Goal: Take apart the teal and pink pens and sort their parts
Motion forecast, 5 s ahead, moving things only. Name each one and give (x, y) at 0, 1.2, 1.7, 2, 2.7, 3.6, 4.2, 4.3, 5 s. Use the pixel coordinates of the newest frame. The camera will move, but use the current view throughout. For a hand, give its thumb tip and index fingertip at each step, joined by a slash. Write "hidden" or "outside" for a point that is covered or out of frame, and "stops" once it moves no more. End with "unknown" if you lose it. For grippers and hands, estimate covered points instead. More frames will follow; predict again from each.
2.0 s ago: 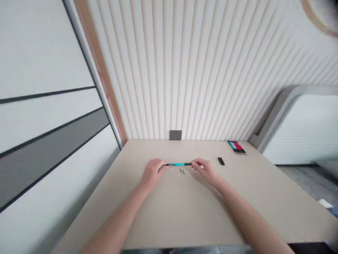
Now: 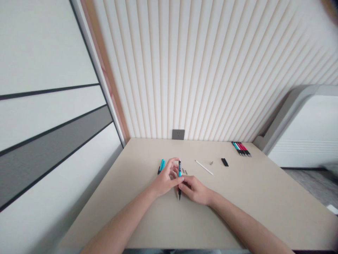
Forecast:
assembled teal pen with black grip: (180, 178) (183, 167) (233, 147) stops
left hand: (184, 179)/(180, 162) (178, 171)/(173, 152) (173, 168)/(176, 170) (172, 169)/(175, 170) (173, 170)/(176, 171) (172, 171)/(176, 172) (161, 164)/(163, 163) stops
right hand: (179, 185)/(182, 191) (181, 176)/(178, 179) (233, 152)/(231, 155) (233, 152)/(232, 154) (237, 154)/(236, 155) (237, 152)/(237, 151) (209, 152)/(207, 150) (200, 155)/(197, 153) (185, 169)/(183, 168)

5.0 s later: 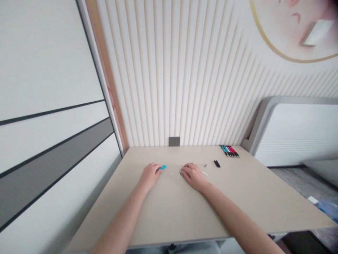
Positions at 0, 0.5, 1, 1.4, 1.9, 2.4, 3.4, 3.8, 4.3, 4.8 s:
teal pen barrel: (161, 169) (161, 166) (159, 170) (160, 172) (166, 171) (169, 174) (173, 175) (174, 176) (174, 177) (176, 173)
left hand: (162, 170)/(163, 168) (160, 168)/(164, 166) (158, 172)/(160, 169) (157, 173)/(160, 172) (165, 172)/(168, 172) (169, 176)/(171, 174) (172, 179)/(174, 177) (172, 179)/(175, 177) (172, 179)/(175, 177) (170, 176)/(172, 173)
right hand: (184, 172)/(181, 172) (186, 170)/(184, 170) (197, 167)/(194, 166) (197, 168)/(193, 167) (181, 180)/(179, 179) (182, 176)/(182, 177) (181, 176)/(179, 176) (181, 174)/(179, 175) (180, 177)/(178, 176) (185, 175)/(185, 174)

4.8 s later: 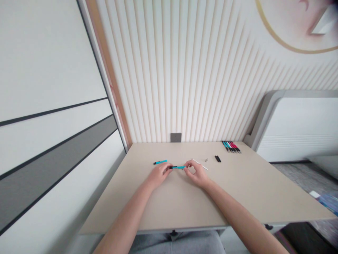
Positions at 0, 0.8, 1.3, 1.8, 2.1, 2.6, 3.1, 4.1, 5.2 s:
white ink refill: (201, 164) (201, 164) (201, 164) (196, 162) (195, 163) (194, 164) (193, 164) (193, 159) (185, 164)
right hand: (186, 169)/(186, 168) (184, 171)/(181, 169) (196, 161)/(194, 161) (198, 163)/(198, 164) (198, 163)/(197, 165) (196, 164)/(195, 165) (193, 164)/(193, 167) (196, 156)/(196, 157) (188, 165)/(187, 168)

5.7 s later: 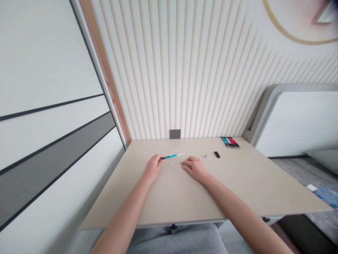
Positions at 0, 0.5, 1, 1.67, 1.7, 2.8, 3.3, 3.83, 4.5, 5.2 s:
white ink refill: (178, 155) (179, 157) (180, 158) (180, 158) (181, 158) (182, 159) (181, 157) (182, 159) stops
small metal spring: (183, 165) (189, 157) (189, 157) (189, 156) (188, 156) (188, 157) (190, 156) (188, 158) stops
right hand: (184, 167)/(182, 164) (191, 158)/(189, 159) (191, 157)/(188, 157) (191, 157)/(188, 157) (190, 157)/(188, 157) (190, 158)/(188, 157) (192, 156)/(189, 155) (190, 158)/(188, 158) stops

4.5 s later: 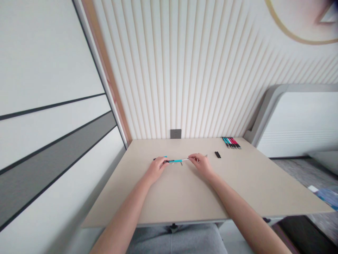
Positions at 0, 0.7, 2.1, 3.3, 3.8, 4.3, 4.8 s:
teal pen barrel: (174, 161) (174, 160) (172, 158) (172, 160) (168, 154) (164, 151) (167, 154)
white ink refill: (183, 159) (183, 159) (181, 157) (181, 160) (175, 152) (171, 148) (175, 152)
small metal spring: (189, 158) (188, 158) (190, 156) (187, 159) (181, 151) (176, 147) (180, 151)
left hand: (168, 164)/(170, 162) (168, 164)/(170, 162) (166, 162)/(168, 160) (166, 162)/(168, 160) (162, 158)/(164, 156) (158, 156)/(160, 154) (161, 157)/(162, 155)
right hand: (191, 158)/(188, 159) (190, 158)/(188, 159) (193, 156)/(190, 156) (190, 159)/(186, 157) (199, 154)/(195, 152) (196, 159)/(193, 159) (197, 158)/(194, 157)

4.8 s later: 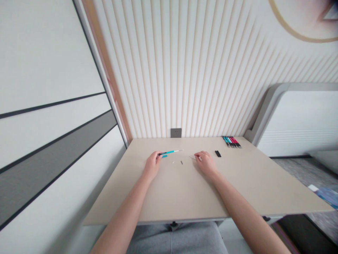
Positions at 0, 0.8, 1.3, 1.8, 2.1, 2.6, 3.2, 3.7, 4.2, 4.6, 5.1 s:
teal pen barrel: (167, 152) (168, 154) (169, 155) (170, 156) (170, 156) (170, 156) (171, 156) (174, 160) stops
black pen grip section: (217, 154) (217, 153) (216, 152) (215, 151) (202, 151) (194, 154) (192, 154) (186, 161) stops
small metal spring: (180, 150) (182, 152) (183, 154) (184, 155) (184, 156) (184, 155) (185, 155) hidden hidden hidden hidden
left hand: (161, 156)/(163, 154) (162, 156)/(163, 154) (163, 157)/(165, 156) (164, 158)/(165, 156) (164, 158)/(166, 156) (165, 158)/(166, 157) (165, 159)/(167, 157) (167, 161)/(169, 160) stops
right hand: (197, 157)/(194, 156) (217, 154)/(217, 152) (216, 153)/(216, 152) (216, 154)/(214, 151) (202, 150)/(200, 150) (192, 155)/(192, 155) (192, 156)/(190, 155) (186, 163)/(186, 166) (187, 162)/(185, 158) (188, 160)/(186, 161) (189, 159)/(188, 164)

